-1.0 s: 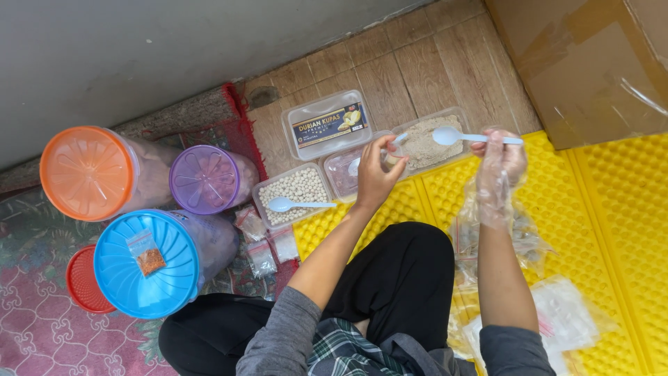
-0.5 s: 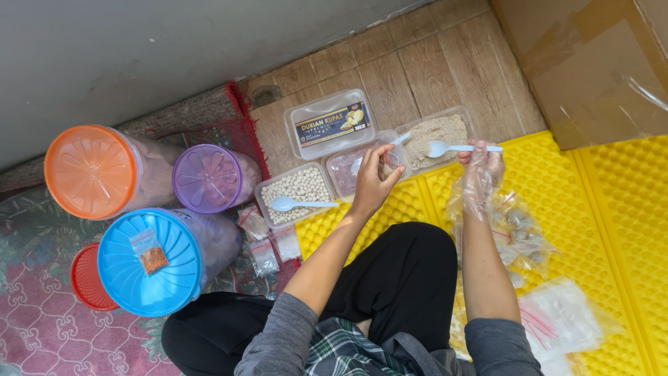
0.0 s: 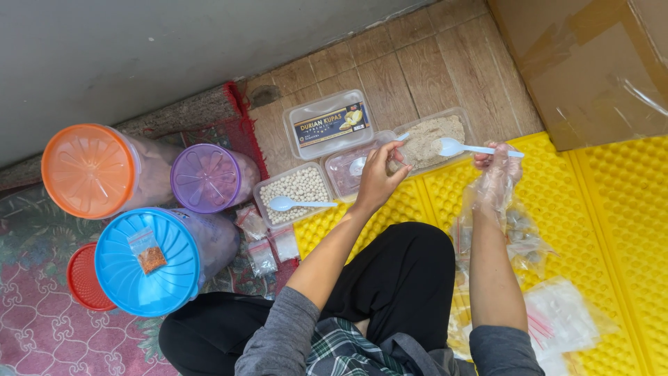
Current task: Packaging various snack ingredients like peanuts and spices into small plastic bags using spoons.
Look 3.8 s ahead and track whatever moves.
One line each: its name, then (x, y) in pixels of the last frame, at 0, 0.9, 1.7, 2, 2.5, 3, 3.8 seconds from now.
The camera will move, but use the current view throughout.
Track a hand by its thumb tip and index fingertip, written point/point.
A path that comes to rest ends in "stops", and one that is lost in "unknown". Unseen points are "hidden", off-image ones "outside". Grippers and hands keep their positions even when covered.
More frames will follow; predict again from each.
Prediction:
light blue plastic spoon: (480, 149) (467, 147) (440, 155) (422, 159) (464, 141) (468, 144) (466, 149)
small clear plastic bag: (397, 162) (410, 158) (410, 160) (406, 158) (395, 159) (377, 180) (378, 181)
left hand: (410, 170)/(401, 144) (423, 167)/(415, 140) (426, 167)/(417, 140) (419, 165)/(413, 138) (410, 165)/(398, 140) (391, 187)/(379, 163) (393, 187)/(380, 163)
right hand: (503, 144)/(493, 145) (493, 138)/(482, 139) (448, 147)/(442, 153) (425, 164)/(426, 167) (486, 135)/(478, 135) (490, 140)/(485, 140) (476, 146)/(479, 148)

